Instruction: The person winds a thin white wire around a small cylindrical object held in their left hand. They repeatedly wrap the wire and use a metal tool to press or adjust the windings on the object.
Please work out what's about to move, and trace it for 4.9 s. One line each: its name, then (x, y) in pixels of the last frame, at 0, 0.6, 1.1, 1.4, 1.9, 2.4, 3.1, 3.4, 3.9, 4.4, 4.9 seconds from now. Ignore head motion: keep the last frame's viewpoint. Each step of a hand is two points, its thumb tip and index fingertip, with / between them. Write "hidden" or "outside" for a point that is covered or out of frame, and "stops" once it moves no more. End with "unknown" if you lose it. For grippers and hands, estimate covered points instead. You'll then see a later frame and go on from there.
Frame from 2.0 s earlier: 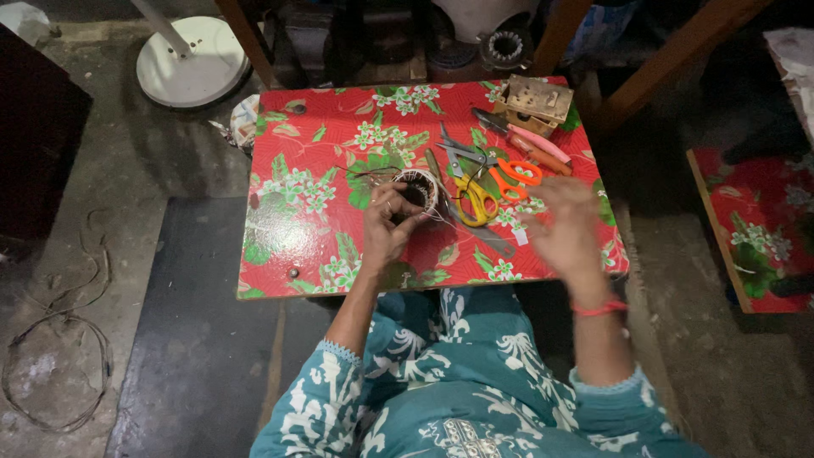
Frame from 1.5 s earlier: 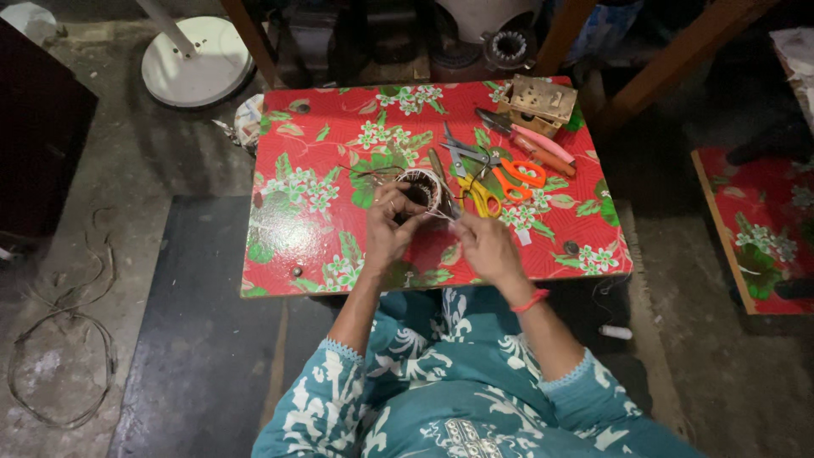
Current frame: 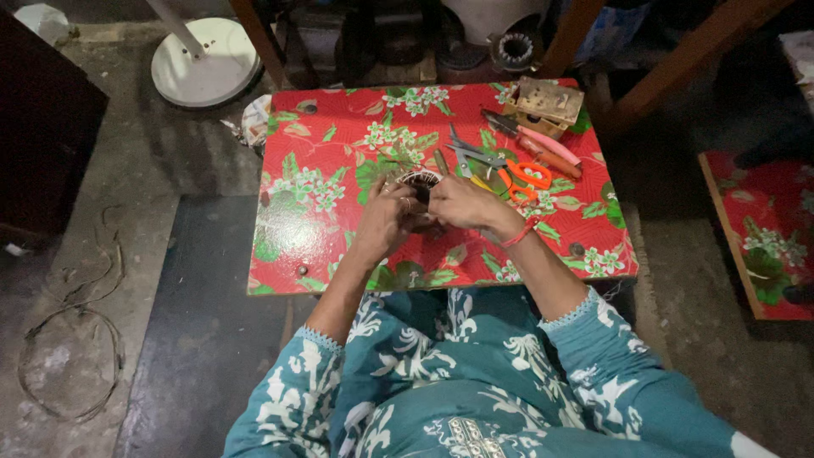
thin white wire: (427, 211) (425, 218) (427, 219) (431, 215) (434, 210) (439, 226) (443, 258) (472, 280) stops
right hand: (432, 209)/(438, 217) (434, 236)/(438, 232) (435, 219)/(446, 213) (439, 213)/(447, 205) (443, 213)/(446, 210) (438, 230)/(438, 226) (458, 283)/(466, 275) (541, 207)/(539, 182) (519, 194)/(526, 194) (538, 189)/(540, 191) (500, 197)/(511, 193)

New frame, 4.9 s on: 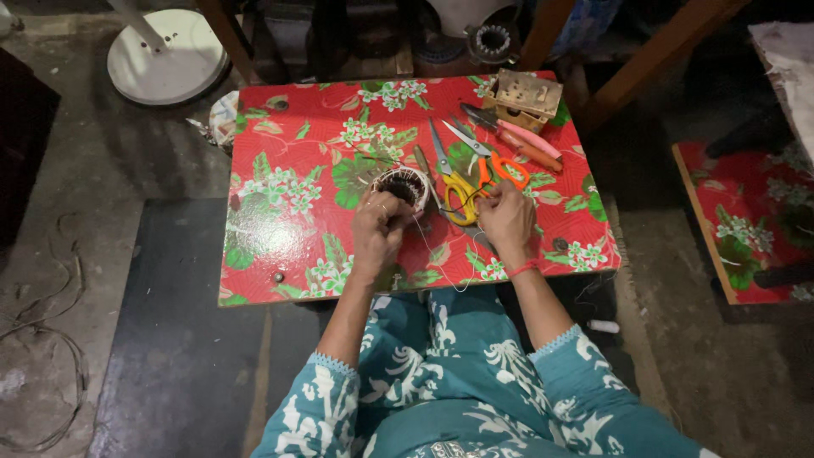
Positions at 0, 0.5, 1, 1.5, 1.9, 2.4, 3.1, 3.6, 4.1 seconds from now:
thin white wire: (455, 285) (454, 284) (451, 284) (444, 273) (444, 273) (444, 274) (442, 268) stops
right hand: (483, 197)/(493, 193) (499, 217)/(500, 208) (483, 229)/(484, 231) (442, 223)/(443, 219) (437, 219)/(439, 214) (439, 219)/(441, 216) (425, 216)/(432, 215) (430, 185)/(429, 173) (419, 195)/(405, 202)

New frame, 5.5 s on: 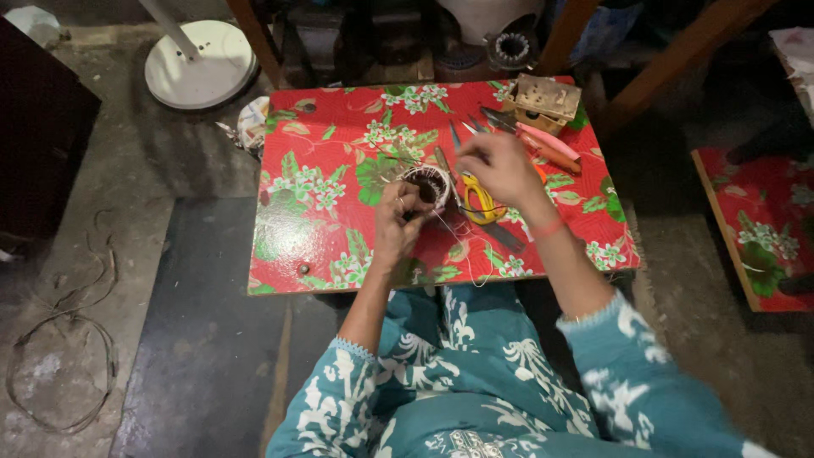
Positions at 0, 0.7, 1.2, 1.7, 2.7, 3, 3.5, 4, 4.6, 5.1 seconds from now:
thin white wire: (463, 248) (448, 240) (454, 256) (453, 254) stops
right hand: (460, 163)/(460, 156) (459, 230)/(460, 225) (468, 222)/(470, 219) (470, 231)/(474, 227) (460, 227)/(465, 225) (459, 221)/(464, 218) (449, 214)/(452, 206) (452, 203)/(430, 193) (439, 209)/(427, 204) (441, 176)/(422, 177)

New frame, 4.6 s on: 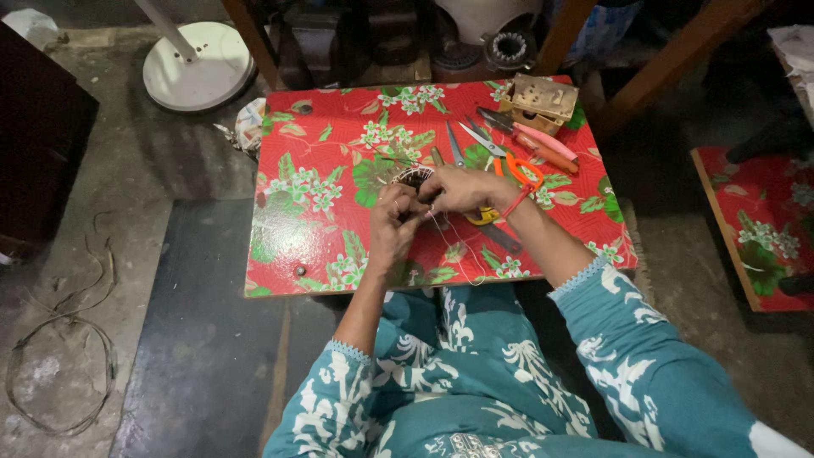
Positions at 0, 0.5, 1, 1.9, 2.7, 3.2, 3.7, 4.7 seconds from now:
thin white wire: (455, 258) (454, 252) (440, 225) (442, 235) (447, 212) (476, 220) (469, 211) (438, 205)
right hand: (436, 211)/(424, 206) (438, 179)/(419, 179) (482, 191)/(475, 185) (456, 236)/(437, 221) (477, 223)/(470, 213) (568, 220)/(551, 230) (509, 232)/(521, 219) (457, 192)/(451, 202)

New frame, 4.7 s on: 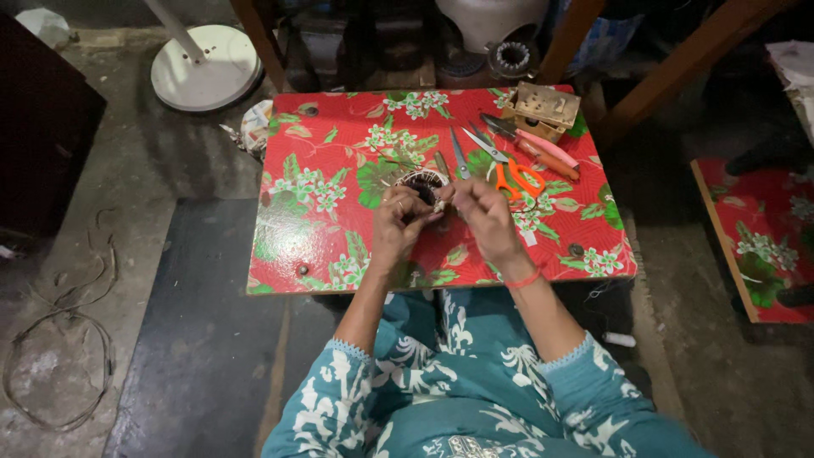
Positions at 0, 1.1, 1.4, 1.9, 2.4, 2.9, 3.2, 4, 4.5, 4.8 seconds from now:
thin white wire: (440, 206) (431, 214) (434, 221) (434, 220) (433, 220) (434, 225) (437, 231) (435, 237) (477, 225) (491, 229)
left hand: (436, 217)/(426, 213) (423, 223)/(424, 215) (422, 225)/(426, 214) (425, 226)/(425, 215) (419, 227)/(422, 215) (422, 226)/(424, 216) (426, 223)/(429, 216) (426, 219)/(428, 217) stops
right hand: (459, 194)/(452, 203) (435, 216)/(444, 217) (438, 233)/(443, 238) (441, 225)/(451, 227) (436, 221)/(448, 222) (440, 233)/(447, 235) (437, 246)/(436, 244) (434, 260)/(433, 258) (506, 264)/(508, 261) (557, 199)/(552, 205)

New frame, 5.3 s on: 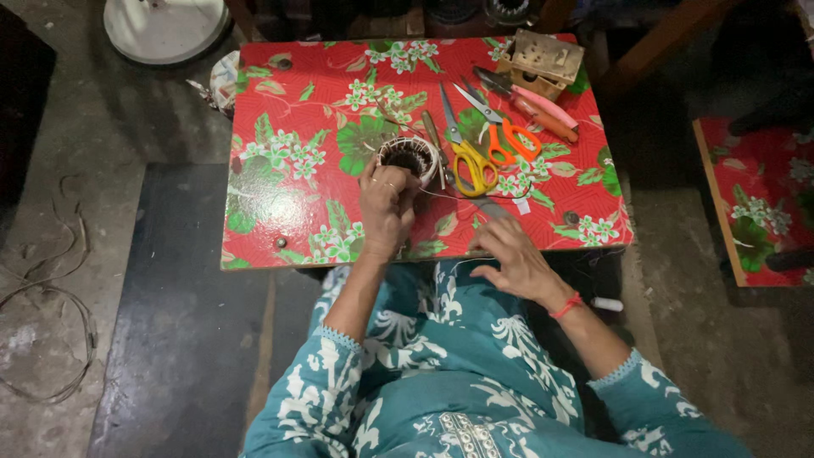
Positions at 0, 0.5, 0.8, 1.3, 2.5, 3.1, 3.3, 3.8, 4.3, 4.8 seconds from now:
thin white wire: (464, 206) (437, 220) (440, 212) (435, 203) (431, 200) (425, 191) (425, 194) (430, 218) (439, 213) (436, 191)
right hand: (471, 276)/(474, 249) (452, 259)/(458, 250) (472, 238)/(471, 236) (446, 206)/(451, 201) (443, 192)/(442, 189) (434, 192)/(437, 185) (434, 187)/(425, 162) (430, 194)/(412, 175) (421, 189)/(419, 179) (436, 152)/(429, 141)

